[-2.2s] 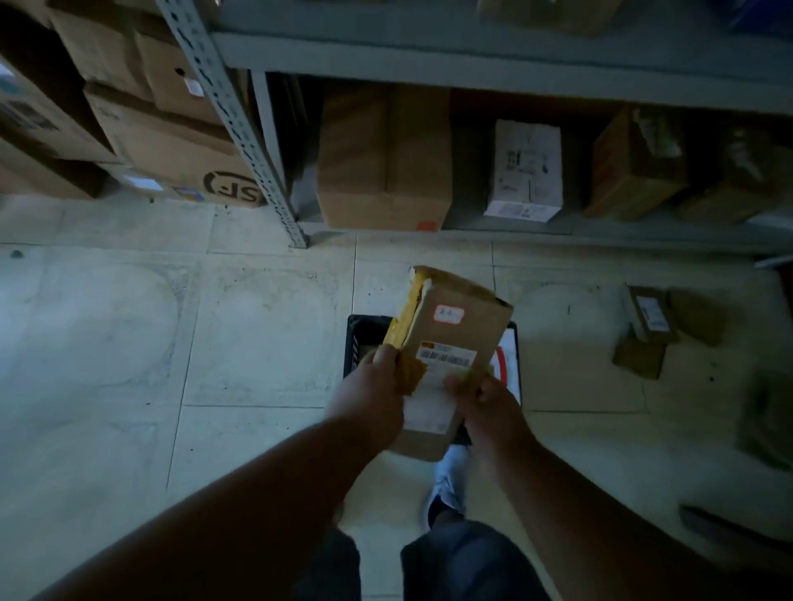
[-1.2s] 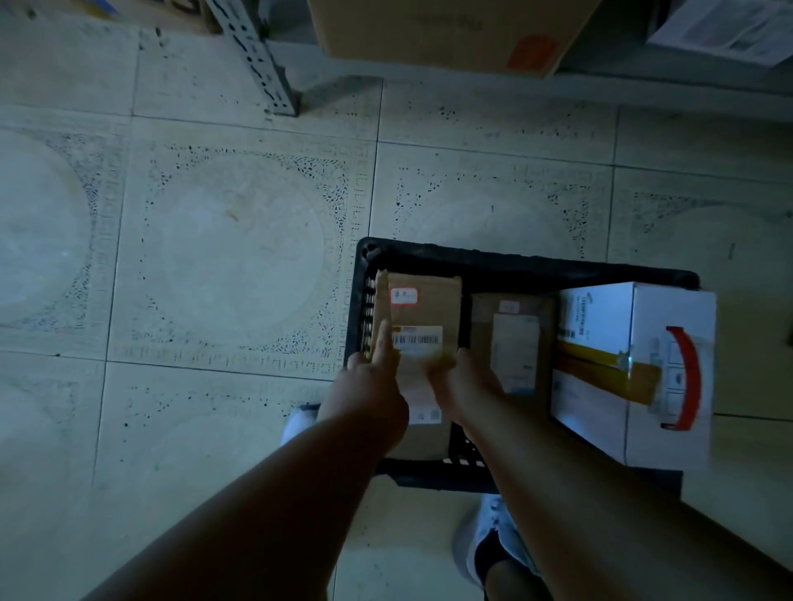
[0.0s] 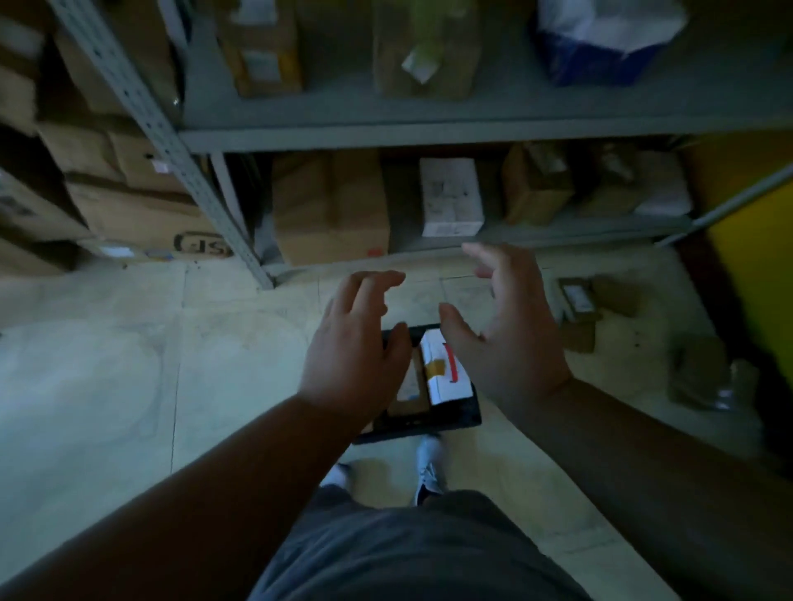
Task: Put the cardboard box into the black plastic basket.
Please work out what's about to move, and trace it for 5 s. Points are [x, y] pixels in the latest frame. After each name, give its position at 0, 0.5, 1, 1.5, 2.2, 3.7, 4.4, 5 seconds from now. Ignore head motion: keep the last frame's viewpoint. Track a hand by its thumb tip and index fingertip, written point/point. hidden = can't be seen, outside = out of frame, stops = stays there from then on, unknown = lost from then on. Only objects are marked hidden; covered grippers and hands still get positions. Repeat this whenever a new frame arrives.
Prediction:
flat cardboard box with white label: [577, 297] [577, 297] [577, 297] [577, 297] [577, 297] [629, 264] [620, 341] [456, 389]
left hand: [404, 326]/[403, 271] [633, 372]/[677, 288] outside outside outside [640, 271]/[632, 272] [630, 348]/[608, 348] [452, 393]/[427, 383]
right hand: [443, 305]/[468, 240] [713, 443]/outside outside outside outside [656, 271]/[664, 269] [639, 321]/[639, 325] [473, 370]/[476, 368]

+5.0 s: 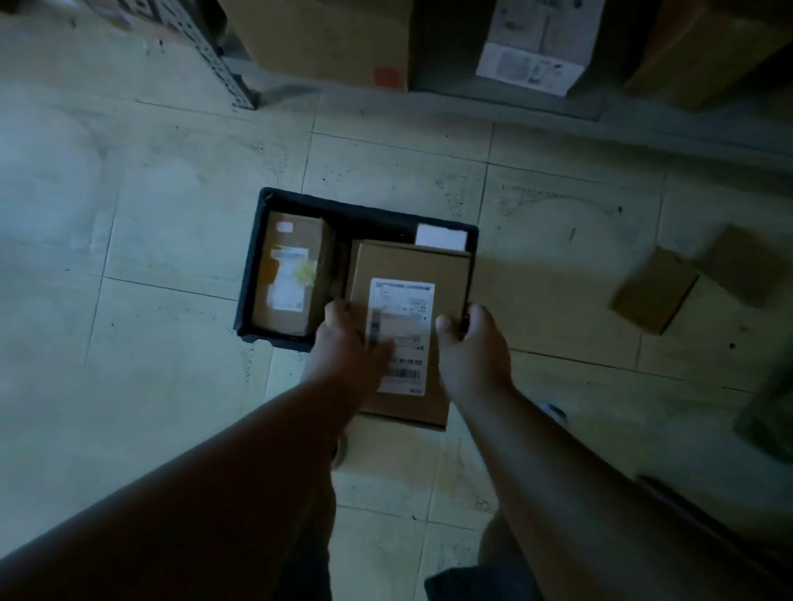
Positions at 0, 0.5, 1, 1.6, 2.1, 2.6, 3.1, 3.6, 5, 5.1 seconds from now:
flat cardboard box with white label: [404, 332] [348, 274] [355, 282] stops
narrow cardboard box with two red-edged stickers: [654, 290] [654, 290] [654, 290] [654, 290] [654, 290] [654, 290] [654, 290] [648, 290] [668, 393] [625, 394]
left hand: [392, 337]/[359, 306] [351, 291]/[318, 246] [358, 315]/[351, 281] [331, 266]/[350, 246] [603, 309]/[614, 277] outside [771, 270]/[775, 259] [643, 288]/[631, 279] [645, 406]/[597, 366] [613, 425]/[567, 375]
right hand: [442, 312]/[454, 310] [360, 267]/[393, 256] [364, 292]/[392, 267] [382, 252]/[391, 241] [646, 316]/[699, 283] outside [787, 286]/outside [672, 294]/[674, 302] [777, 368]/[733, 385] [714, 378]/[668, 383]

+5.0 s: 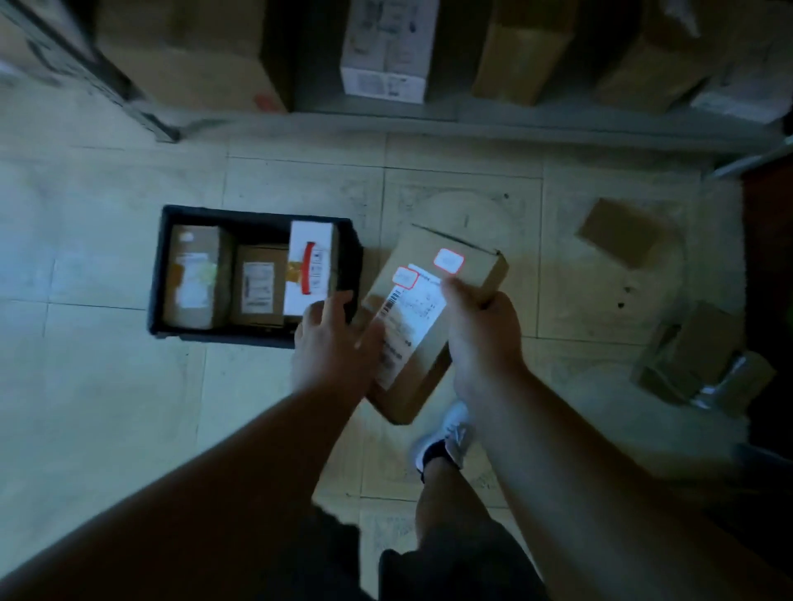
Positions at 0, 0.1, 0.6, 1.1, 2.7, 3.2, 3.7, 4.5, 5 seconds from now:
flat cardboard box with white label: [258, 286] [258, 286] [258, 286] [258, 286] hidden hidden [260, 269] stops
narrow cardboard box with two red-edged stickers: [424, 317] [384, 320] [198, 334] [222, 324] [249, 333] [250, 332] [260, 328] stops
left hand: [379, 322]/[356, 300] [341, 334]/[329, 308] [130, 353]/[153, 327] [184, 320]/[192, 304] [221, 324]/[243, 320] [227, 325]/[244, 319] [234, 322]/[246, 314] [262, 329]/[259, 320] [244, 325]/[253, 316]
right hand: [441, 276]/[449, 300] [389, 287]/[400, 304] [177, 328]/[236, 340] [217, 323]/[221, 308] unknown

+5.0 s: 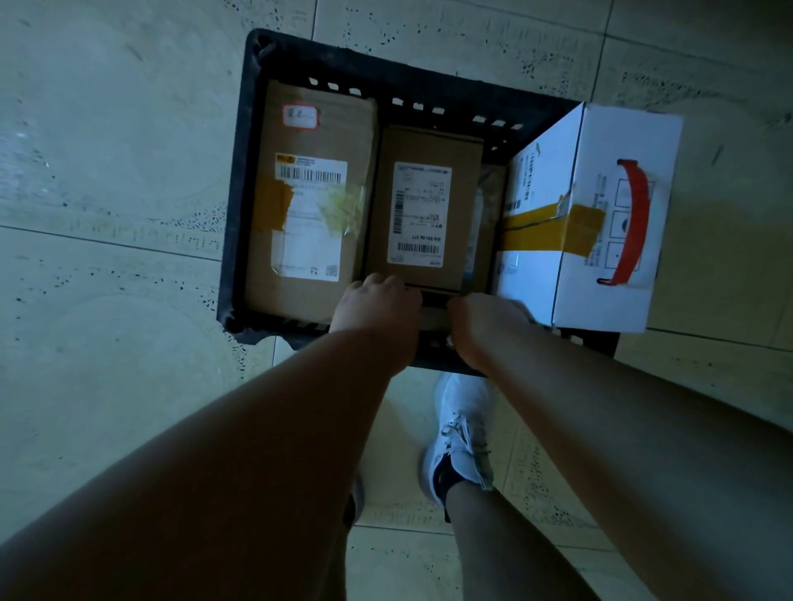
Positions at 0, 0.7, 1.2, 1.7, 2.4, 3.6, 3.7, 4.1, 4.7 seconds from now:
narrow cardboard box with two red-edged stickers: [434, 318] [440, 325] [527, 404] hidden hidden hidden hidden hidden hidden
left hand: [405, 320]/[416, 302] [416, 334]/[411, 331] [498, 344]/[507, 285] unknown
right hand: [459, 332]/[454, 322] [474, 317]/[467, 306] [571, 354]/[572, 346] unknown

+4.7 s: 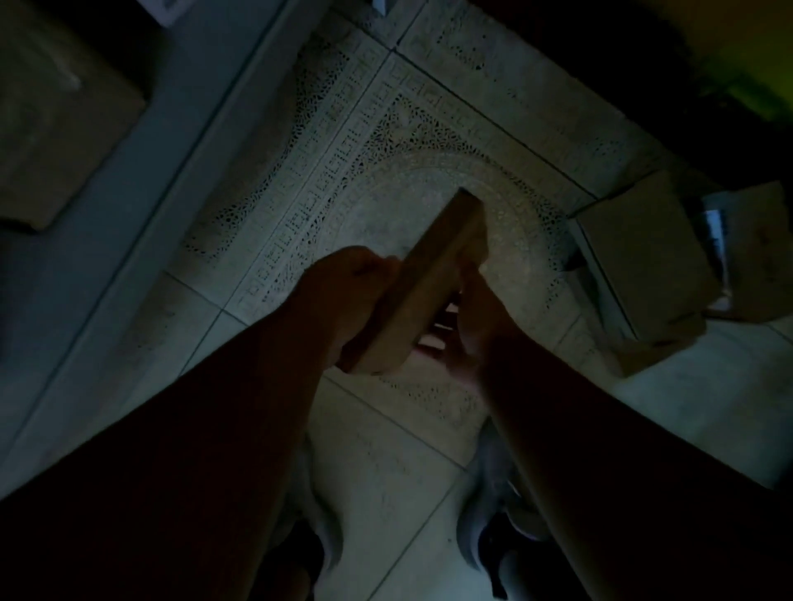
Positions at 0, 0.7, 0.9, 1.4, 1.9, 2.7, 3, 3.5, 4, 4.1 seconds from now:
flat cardboard box with two red-edged stickers: [418, 285] hidden hidden hidden hidden hidden hidden hidden outside outside

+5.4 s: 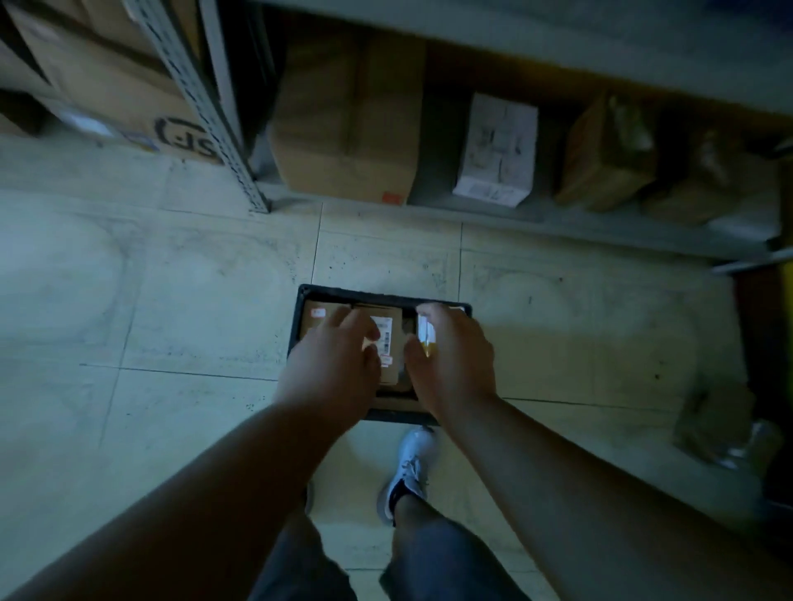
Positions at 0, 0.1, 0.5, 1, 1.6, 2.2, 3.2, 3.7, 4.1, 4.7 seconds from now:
plain flat cardboard box: [721, 419] [721, 419] [721, 419] [721, 419] [721, 419] [721, 419] [721, 419] [721, 419] [721, 419] outside
left hand: [371, 343]/[376, 330] [367, 326]/[376, 304] unknown
right hand: [409, 334]/[416, 306] [407, 326]/[414, 285] unknown

